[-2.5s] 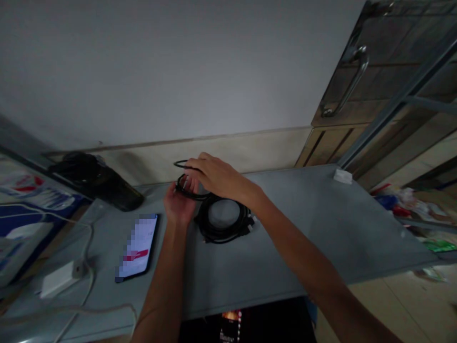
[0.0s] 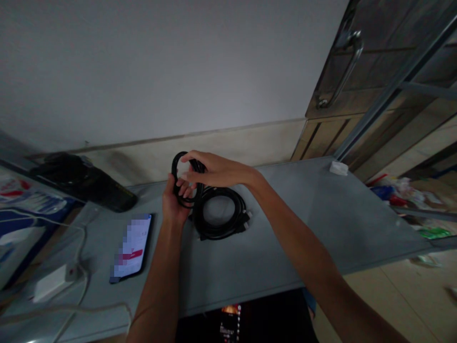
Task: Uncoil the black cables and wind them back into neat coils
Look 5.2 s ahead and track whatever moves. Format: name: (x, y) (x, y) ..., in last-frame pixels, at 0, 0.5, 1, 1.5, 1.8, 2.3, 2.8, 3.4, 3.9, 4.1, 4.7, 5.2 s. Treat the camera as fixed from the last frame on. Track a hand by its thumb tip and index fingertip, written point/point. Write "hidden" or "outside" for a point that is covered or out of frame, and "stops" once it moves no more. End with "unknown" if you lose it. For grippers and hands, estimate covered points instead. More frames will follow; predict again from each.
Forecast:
black cable: (187, 178) (193, 180) (213, 193) (217, 193) (216, 196) (215, 199) (213, 198) (215, 202) (218, 209) stops
left hand: (172, 172)/(177, 177) (185, 171)/(189, 173) (207, 180)/(206, 174) (210, 183)/(209, 179) (207, 187)/(205, 180) (205, 192)/(202, 181) (204, 200)/(204, 180) (208, 198)/(208, 181) (203, 184)/(204, 183) (184, 180)/(188, 182) (178, 180)/(183, 184) (178, 180)/(183, 186)
right hand: (185, 174)/(181, 162) (193, 158)/(191, 158) (227, 177)/(228, 175) (229, 179)/(227, 175) (226, 181)/(224, 179) (225, 184)/(224, 187) (224, 185)/(224, 188) (224, 188)/(225, 193) (234, 173)/(235, 174) (245, 166)/(241, 172) (248, 164)/(241, 174) (247, 166)/(246, 181)

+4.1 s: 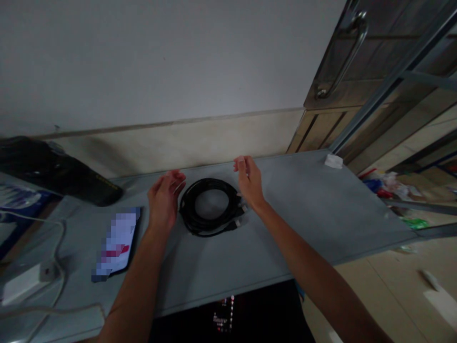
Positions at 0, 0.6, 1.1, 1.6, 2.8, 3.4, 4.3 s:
black cable: (210, 203) (210, 203) (210, 203) (210, 203) (260, 189) (292, 175) (293, 176)
black cable: hidden hidden hidden hidden (259, 194) (293, 181) (295, 181)
left hand: (173, 172)/(178, 174) (166, 172)/(172, 176) (167, 172)/(171, 178) (168, 170)/(166, 186) (196, 183)/(195, 189) (199, 186)/(199, 187) (206, 190)/(206, 188)
right hand: (239, 157)/(235, 164) (243, 155)/(235, 166) (241, 157)/(240, 174) (227, 166)/(243, 184) (245, 218)/(254, 204) (276, 196)/(288, 186) (280, 192)/(287, 185)

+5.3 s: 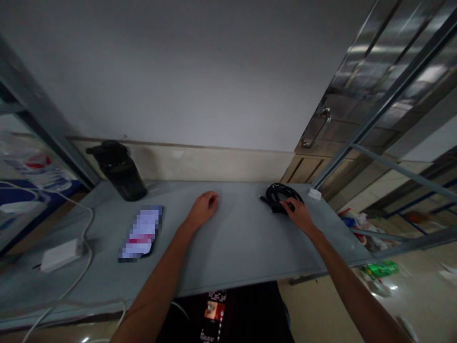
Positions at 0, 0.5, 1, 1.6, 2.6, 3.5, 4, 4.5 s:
black cable: (284, 196) (308, 186) (309, 170) (309, 133) (292, 147) (237, 210) (236, 205) (241, 210)
left hand: (218, 200)/(219, 200) (217, 201)/(220, 200) (224, 200)/(223, 198) (228, 201)/(227, 201) (229, 208)/(237, 206) (217, 194)/(215, 194) (203, 188)/(201, 187) (190, 185)/(187, 184)
right hand: (281, 204)/(283, 206) (314, 179)/(309, 188) unknown

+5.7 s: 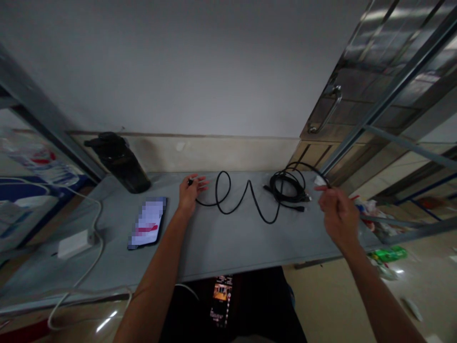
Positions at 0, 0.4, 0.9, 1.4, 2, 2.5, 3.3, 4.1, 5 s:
black cable: (250, 192) (266, 198) (264, 199) (223, 195) stops
black cable: (288, 187) (288, 187) (288, 187) (288, 187) (288, 187) (288, 187) (288, 183) (294, 180) (262, 166)
left hand: (200, 178)/(197, 176) (189, 175)/(188, 174) (190, 175)/(187, 174) (195, 171)/(198, 180) (211, 187)/(208, 179) (208, 188)/(210, 181) (205, 181)/(206, 177) (206, 181)/(207, 178) (220, 180)/(221, 182)

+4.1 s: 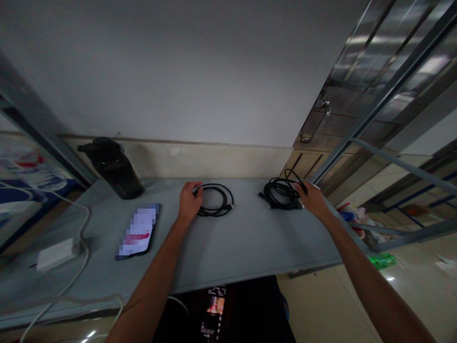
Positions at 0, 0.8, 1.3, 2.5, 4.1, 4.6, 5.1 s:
black cable: (287, 188) (257, 175) (217, 187) (222, 185) (275, 192) (263, 190) (213, 194)
left hand: (201, 188)/(202, 184) (215, 187)/(216, 189) (210, 182)/(212, 187) (196, 178)/(201, 178) (177, 175)/(190, 179) (195, 178)/(204, 183) (199, 179)/(206, 186)
right hand: (295, 184)/(297, 189) (267, 169)/(265, 171) (206, 206)/(208, 200) (229, 189)/(224, 193) unknown

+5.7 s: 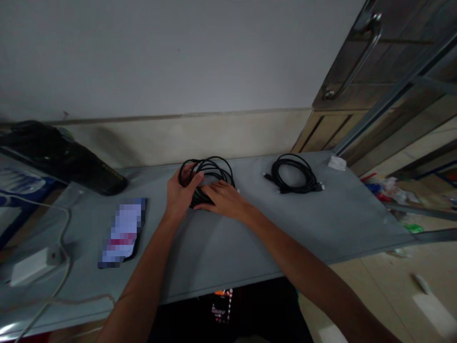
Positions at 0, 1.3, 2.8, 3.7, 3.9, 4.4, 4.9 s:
black cable: (206, 177) (197, 170) (206, 187) (207, 191) stops
left hand: (203, 172)/(196, 166) (187, 167)/(197, 166) (189, 182)/(188, 168) (195, 178)/(194, 171) (186, 171)/(187, 169) (184, 169)/(185, 169) (183, 172)/(187, 172)
right hand: (193, 210)/(201, 194) (208, 181)/(213, 181) (228, 174)/(221, 172) (218, 184)/(213, 176) (220, 175)/(221, 168) (240, 161)/(241, 161) (256, 154)/(263, 153)

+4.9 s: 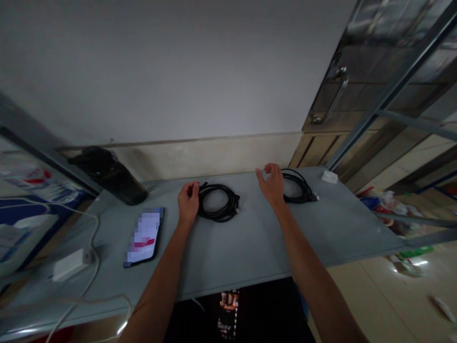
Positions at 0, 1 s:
black cable: (295, 185) (321, 160)
right hand: (257, 168)/(264, 168) (345, 145)/(327, 152)

